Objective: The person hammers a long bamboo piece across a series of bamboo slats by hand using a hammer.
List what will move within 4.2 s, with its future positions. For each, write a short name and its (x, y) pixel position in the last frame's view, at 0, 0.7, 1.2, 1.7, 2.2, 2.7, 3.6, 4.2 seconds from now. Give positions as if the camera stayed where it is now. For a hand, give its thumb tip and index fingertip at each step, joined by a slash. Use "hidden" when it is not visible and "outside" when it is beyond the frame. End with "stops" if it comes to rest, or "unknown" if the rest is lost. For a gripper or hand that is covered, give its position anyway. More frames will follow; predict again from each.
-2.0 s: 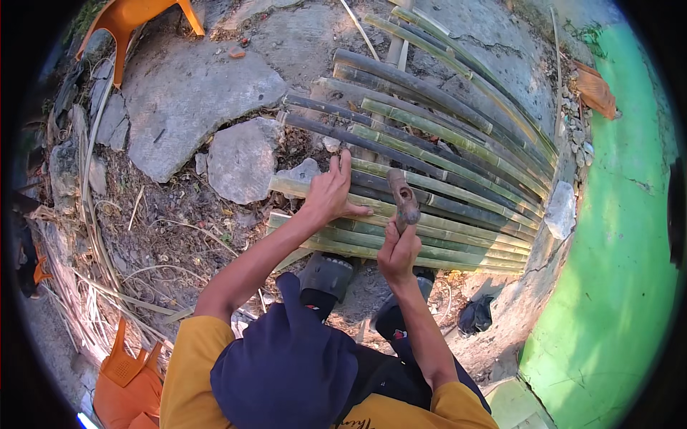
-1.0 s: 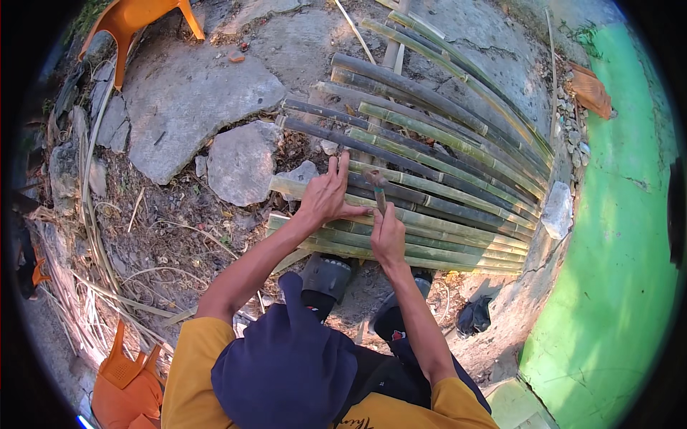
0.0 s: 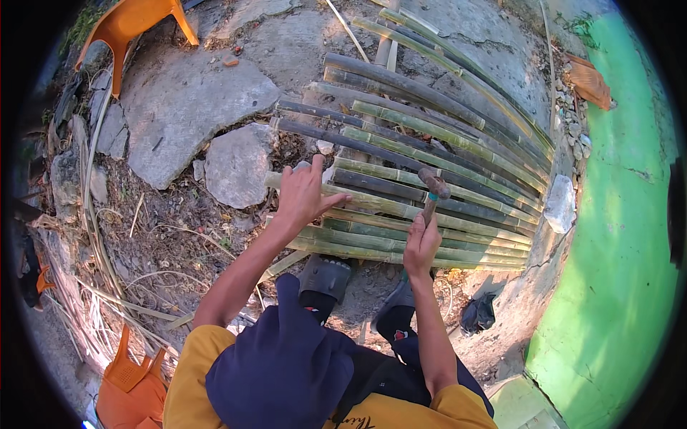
hammer with teal handle: (429, 208) (410, 212) (368, 234) (373, 232) (368, 227) (361, 225) (380, 226) (363, 219)
left hand: (349, 195)/(317, 159) (340, 198)/(317, 185) (336, 195)/(316, 187) (335, 196)/(314, 190) (334, 193)/(315, 188) (335, 193)/(319, 181) (331, 189)/(316, 183) (334, 187)/(322, 181)
right hand: (419, 213)/(416, 211) (404, 219)/(401, 219) (366, 244)/(370, 237) (369, 242)/(372, 239) (364, 236)/(368, 237) (357, 234)/(364, 232) (370, 239)/(375, 235) (359, 228)/(365, 227)

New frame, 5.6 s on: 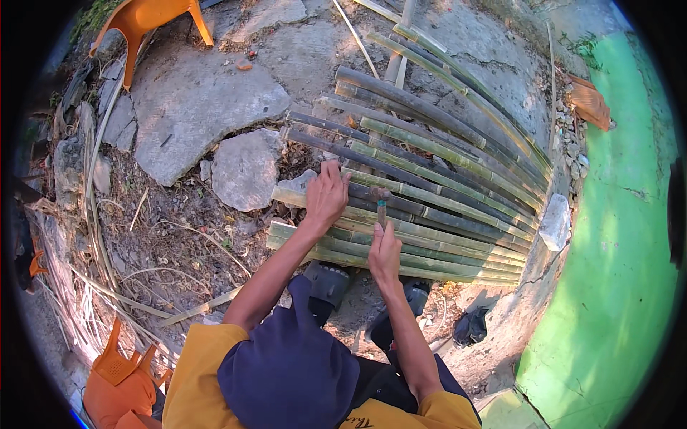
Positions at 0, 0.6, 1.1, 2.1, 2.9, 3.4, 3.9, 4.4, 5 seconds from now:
hammer with teal handle: (382, 216) (394, 215) (377, 210) (377, 216) (383, 215) (375, 210) (405, 233) (381, 206) (384, 207)
right hand: (377, 222)/(379, 227) (385, 220)/(384, 224) (372, 219)/(374, 219) (368, 223)/(373, 222) (374, 219)/(379, 219) (373, 219)/(379, 217) (382, 226)/(386, 225) (374, 216)/(380, 214) (378, 211)/(382, 213)

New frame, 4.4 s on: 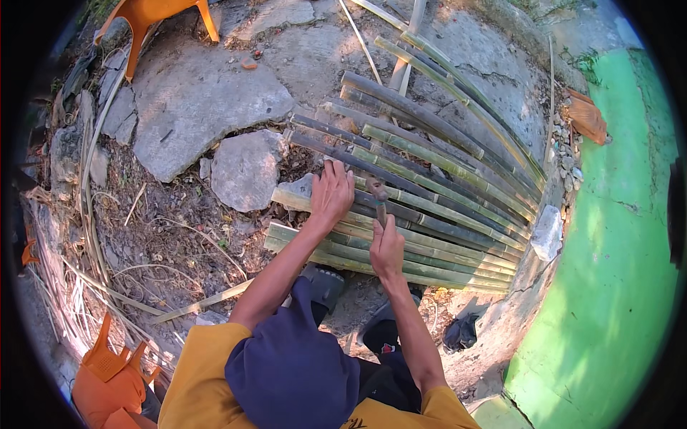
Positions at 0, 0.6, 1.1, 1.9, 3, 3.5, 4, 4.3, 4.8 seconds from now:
hammer with teal handle: (381, 211) (384, 213) (387, 218) (372, 208) (405, 210) (399, 211) (399, 217) (399, 219) (382, 214)
right hand: (375, 221)/(380, 220) (378, 216)/(382, 218) (380, 219)/(383, 220) (370, 214)/(376, 215) (398, 217)/(390, 214) (395, 219)/(388, 217) (393, 225)/(389, 222) (392, 227)/(388, 223) (380, 222)/(381, 216)

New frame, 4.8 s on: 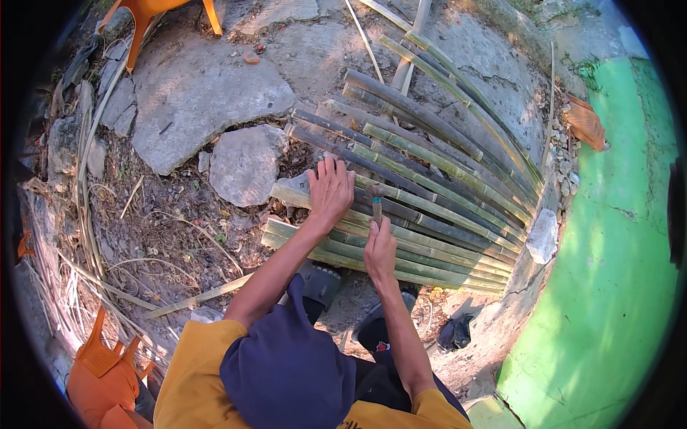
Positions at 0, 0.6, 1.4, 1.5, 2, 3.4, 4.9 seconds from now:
right hand: (375, 219)/(375, 214) (371, 216)/(373, 221) (370, 216)/(372, 217) (370, 215)/(373, 217) (369, 212)/(375, 214) (383, 221)/(378, 227) (365, 209)/(375, 217)

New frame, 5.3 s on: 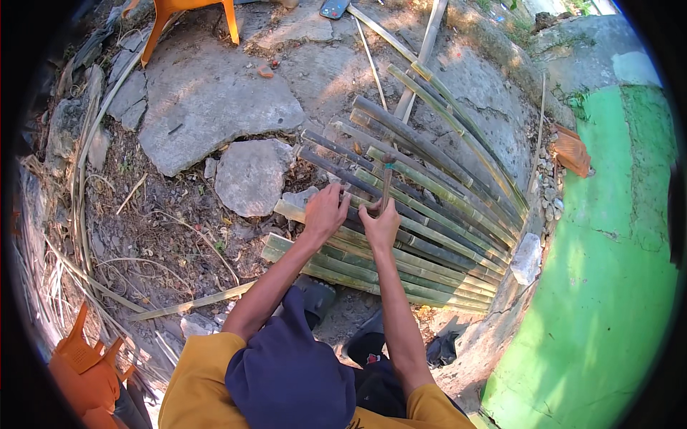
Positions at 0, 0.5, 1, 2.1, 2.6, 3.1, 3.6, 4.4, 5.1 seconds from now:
hammer with teal handle: (386, 189) (372, 190) (420, 222) (398, 236) (379, 240) (366, 243) (362, 238) (376, 239) (374, 231)
right hand: (361, 201)/(379, 202) (365, 203)/(374, 202) (407, 240)/(404, 238) (389, 247)/(376, 252) (378, 246)/(364, 254) (365, 245)/(352, 255) (363, 241)/(352, 251) (371, 247)/(367, 248) (360, 242)/(360, 248)

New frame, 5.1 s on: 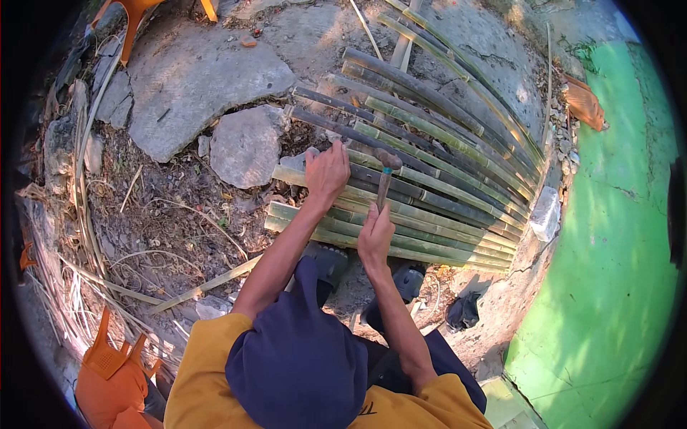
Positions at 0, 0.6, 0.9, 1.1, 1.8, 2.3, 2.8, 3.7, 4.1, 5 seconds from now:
hammer with teal handle: (383, 190) (365, 186) (380, 193) (404, 173) (402, 177) (379, 199) (379, 194) (375, 202) (398, 208) (376, 195)
left hand: (344, 145)/(338, 149) (344, 144)/(339, 149) (321, 151)/(318, 152) (311, 155)/(308, 154) (308, 160)/(306, 151) (310, 157)/(308, 148) (311, 155)/(308, 148) (310, 155)/(309, 147) (328, 156)/(325, 146) (335, 168)/(332, 154)
right hand: (369, 202)/(370, 208) (361, 199)/(365, 201) (376, 203)/(378, 208) (397, 190)/(395, 195) (397, 192)/(393, 197) (372, 210)/(368, 213) (380, 200)/(370, 209) (371, 204)/(361, 214) (392, 213)/(381, 220) (371, 209)/(371, 204)

